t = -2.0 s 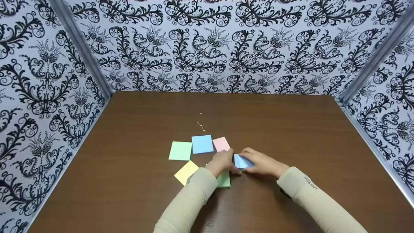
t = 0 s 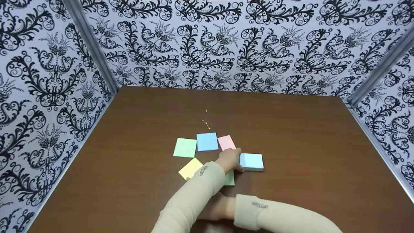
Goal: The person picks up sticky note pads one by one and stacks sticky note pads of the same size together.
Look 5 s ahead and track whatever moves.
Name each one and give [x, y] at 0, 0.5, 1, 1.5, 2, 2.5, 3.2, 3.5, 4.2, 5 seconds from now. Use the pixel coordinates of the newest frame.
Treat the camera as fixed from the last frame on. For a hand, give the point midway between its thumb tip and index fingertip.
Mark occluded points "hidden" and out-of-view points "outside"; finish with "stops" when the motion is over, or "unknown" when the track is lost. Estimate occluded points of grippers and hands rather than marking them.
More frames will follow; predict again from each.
yellow sticky note pad: [191, 170] [197, 181] [204, 195] [211, 210] [212, 211] [206, 209] [186, 180] stops
pink sticky note pad: [227, 144] [227, 144] [227, 144] [227, 144] [227, 144] [227, 144] [227, 144] [228, 143] [229, 141] [254, 142]

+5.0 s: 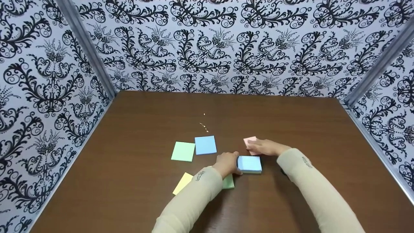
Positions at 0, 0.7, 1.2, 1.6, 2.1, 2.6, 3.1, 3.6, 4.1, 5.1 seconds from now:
pink sticky note pad: [252, 145] [258, 145] [261, 147] [262, 148] [263, 148] [263, 148] [265, 149] [263, 147] [248, 161] [247, 162]
right hand: [250, 146] [258, 149] [262, 152] [263, 150] [261, 149] [262, 149] [264, 151] [259, 151] [246, 164] [245, 166]

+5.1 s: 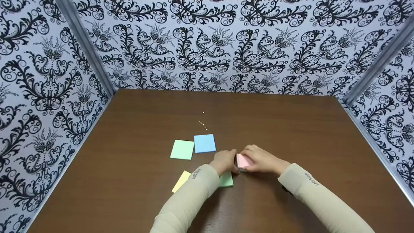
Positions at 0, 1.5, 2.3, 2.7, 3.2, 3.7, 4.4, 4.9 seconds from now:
left hand: [239, 166] [238, 165] [238, 165] [237, 166] [236, 158] [209, 154] [191, 170] [188, 169]
right hand: [244, 164] [241, 163] [241, 163] [241, 163] [254, 146] [263, 154] [223, 179] [220, 175]

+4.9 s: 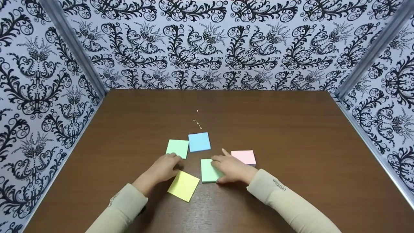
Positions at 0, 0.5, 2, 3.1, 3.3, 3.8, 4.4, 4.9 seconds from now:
yellow sticky note pad: [184, 186] [184, 186] [184, 180] [214, 169] stops
thick green sticky note pad: [213, 170] [213, 170] [213, 170] [214, 181] stops
left hand: [182, 169] [181, 179] [180, 183] [210, 172] [210, 173] [210, 171] [209, 171] [207, 168]
right hand: [215, 174] [215, 174] [218, 172] [228, 168] [229, 168] [228, 168] [223, 171] [217, 171]

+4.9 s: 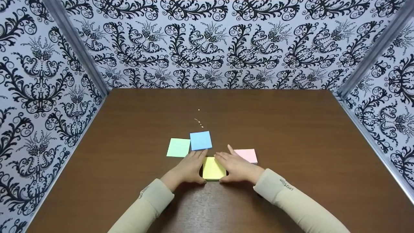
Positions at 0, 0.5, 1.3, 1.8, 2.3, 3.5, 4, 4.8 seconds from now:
thin green sticky note pad: [179, 148] [179, 148] [179, 148] [179, 148] [179, 154] [178, 166] [179, 168] [184, 169]
left hand: [208, 167] [208, 167] [190, 153] [184, 153] [181, 163] [182, 159] [180, 162] [180, 174]
right hand: [218, 170] [218, 169] [223, 157] unknown

